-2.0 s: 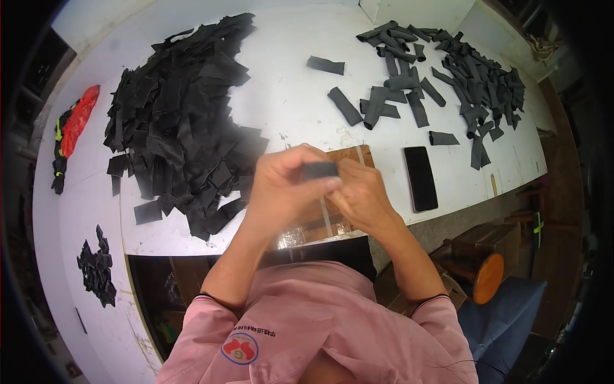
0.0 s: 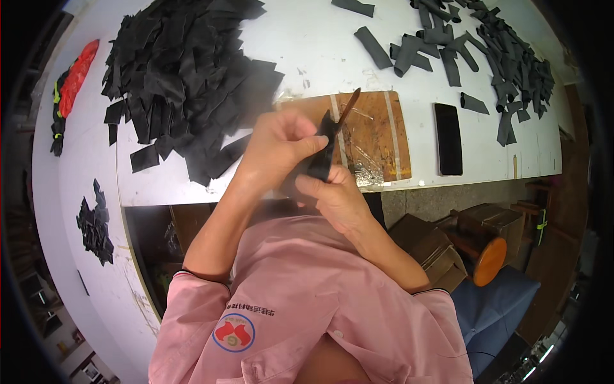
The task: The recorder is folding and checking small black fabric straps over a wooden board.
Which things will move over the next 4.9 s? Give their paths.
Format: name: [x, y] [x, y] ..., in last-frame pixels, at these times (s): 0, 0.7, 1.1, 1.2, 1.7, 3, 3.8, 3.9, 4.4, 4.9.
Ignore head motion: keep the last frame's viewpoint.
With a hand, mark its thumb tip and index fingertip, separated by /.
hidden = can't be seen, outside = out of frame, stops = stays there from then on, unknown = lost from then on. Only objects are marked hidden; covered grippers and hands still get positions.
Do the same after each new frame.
black fabric strap: [316, 158] [316, 142] [292, 165] [297, 155] [305, 160] [351, 134] [327, 115] [325, 112] [348, 124] [320, 117]
left hand: [318, 140]/[311, 137] [289, 176]/[289, 170] [298, 177]/[294, 176] [287, 171]/[285, 168] [295, 167]/[293, 149] [338, 120]/[345, 92] [325, 120]/[324, 114] [350, 119]/[347, 104] [354, 123]/[357, 102] [297, 89]/[307, 75]
right hand: [302, 178]/[295, 179] [313, 149]/[306, 163] [304, 180]/[307, 168] [303, 175]/[304, 165] [313, 172]/[310, 181] [351, 103]/[351, 121] [335, 137]/[353, 128] [338, 136]/[355, 129] [341, 132]/[348, 121] [330, 137]/[350, 136]

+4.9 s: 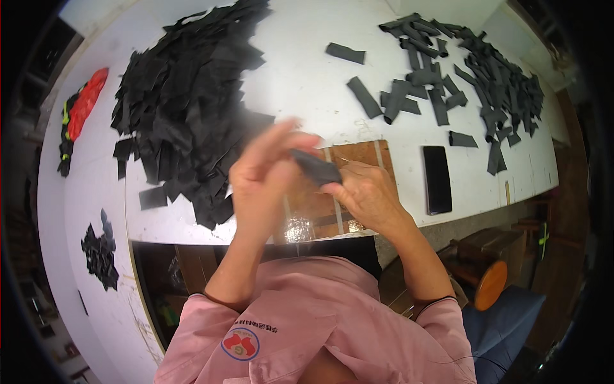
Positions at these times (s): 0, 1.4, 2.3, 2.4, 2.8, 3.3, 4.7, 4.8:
black fabric strap: [317, 168] [406, 82] stops
black fabric strap: hidden [284, 176] [315, 204] [314, 206] [310, 201] [302, 195] [340, 199] [334, 189]
left hand: [293, 157]/[302, 142] [254, 181]/[257, 177] [303, 213]/[301, 211] [303, 212]/[303, 210] [304, 217]/[304, 213] [305, 220]/[306, 204] [319, 202]/[322, 183] [298, 186]/[324, 163]
right hand: [324, 191]/[342, 189] [293, 206]/[287, 186] [318, 218]/[324, 217] [320, 219]/[325, 216] [317, 221]/[318, 211] [322, 215]/[319, 213] [346, 189]/[359, 189] [353, 167]/[358, 178]

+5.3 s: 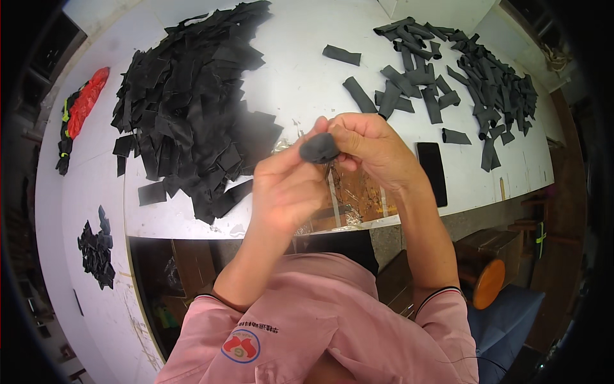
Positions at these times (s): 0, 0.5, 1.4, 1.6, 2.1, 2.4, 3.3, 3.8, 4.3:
black fabric strap: [319, 149] [335, 175] [323, 167] [317, 165] [337, 165] [311, 165] [402, 87] stops
black fabric strap: hidden hidden hidden hidden hidden hidden hidden [278, 140] [305, 211]
left hand: [301, 143]/[318, 123] [319, 174]/[322, 152] [313, 169]/[313, 158] [313, 176]/[312, 159] [343, 161]/[343, 143] [275, 139]/[286, 142] [248, 125]/[236, 121] [260, 159]/[254, 154] [265, 185]/[284, 178]
right hand: [330, 127]/[334, 153] [331, 148]/[333, 167] [328, 170]/[334, 157] [322, 182]/[337, 173] [327, 178]/[337, 173] [321, 182]/[342, 178] [382, 125]/[365, 136] [294, 207]/[296, 185] [304, 209]/[306, 214]

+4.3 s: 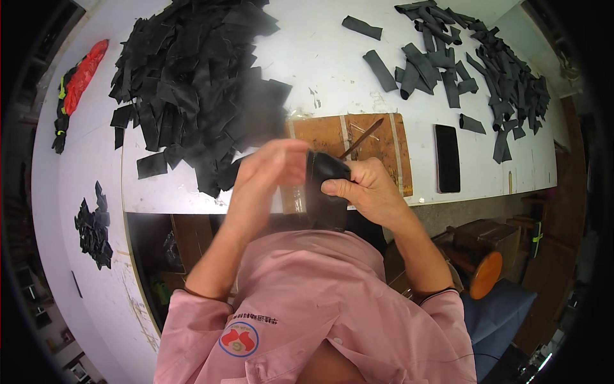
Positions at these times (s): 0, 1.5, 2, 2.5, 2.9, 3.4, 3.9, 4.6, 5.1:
black fabric strap: [326, 187] [309, 162] [328, 152] [335, 169] [357, 195] [354, 146] [344, 138] [360, 137] [333, 130]
left hand: [287, 156]/[304, 149] [326, 185]/[324, 185] [321, 167]/[320, 166] [321, 174]/[327, 160] [354, 206]/[367, 177] [341, 117]/[383, 89] [337, 139]/[341, 114] [373, 141]/[372, 130] [330, 121]/[343, 114]
right hand: [327, 185]/[327, 190] [334, 193]/[339, 187] [346, 179]/[348, 172] [347, 181]/[344, 189] [366, 180]/[366, 183] [394, 114]/[393, 132] [354, 133]/[355, 146] [350, 153]/[358, 150] [346, 156]/[362, 153]

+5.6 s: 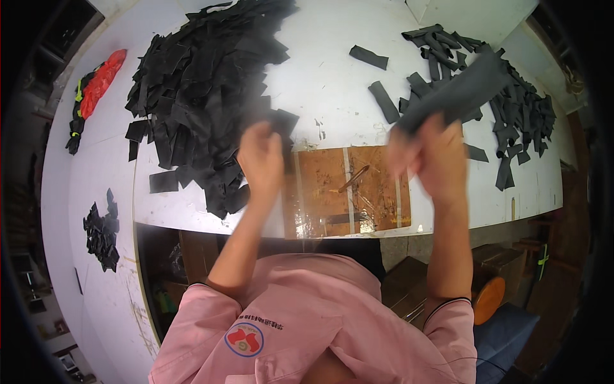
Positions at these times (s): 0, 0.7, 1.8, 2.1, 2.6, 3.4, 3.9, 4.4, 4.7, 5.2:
black fabric strap: [456, 94] [451, 120] stops
black fabric strap: hidden hidden [340, 253] [340, 247] [334, 237] [332, 217] [336, 207] [340, 171] [334, 185] [342, 236]
left hand: [278, 135]/[269, 131] [252, 122]/[244, 123] [325, 226]/[327, 223] [322, 218]/[321, 220] [322, 214]/[326, 215] [325, 209]/[325, 205] [329, 209]/[328, 208] [326, 199]/[324, 193] [328, 213]/[331, 193] [331, 244]/[350, 205]
right hand: [415, 112]/[400, 164] [339, 206]/[328, 219] [324, 241]/[331, 237] [328, 237]/[336, 231] [338, 232]/[340, 230] [338, 213]/[338, 206] [352, 210]/[352, 205] [345, 203]/[345, 199] [345, 214]/[339, 214] [353, 211]/[350, 216]

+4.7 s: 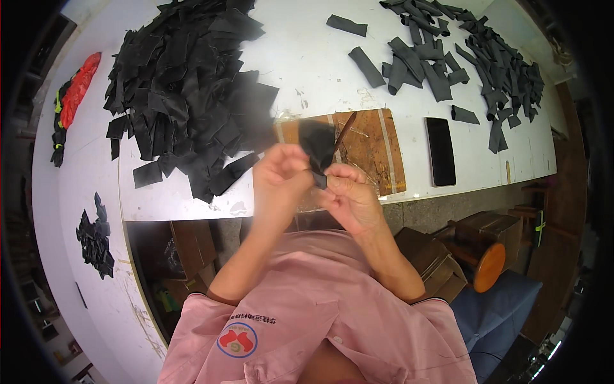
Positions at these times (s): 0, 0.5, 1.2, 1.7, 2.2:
black fabric strap: [318, 151] [330, 202] [331, 137] [310, 114] [343, 138]
left hand: [315, 181]/[315, 160] [319, 211]/[336, 167] [307, 119]/[358, 82] [289, 126]/[318, 98] [332, 136]/[330, 125]
right hand: [332, 180]/[326, 180] [340, 175]/[338, 181] [360, 102]/[361, 122] [331, 112]/[336, 132] [345, 141]/[354, 130]

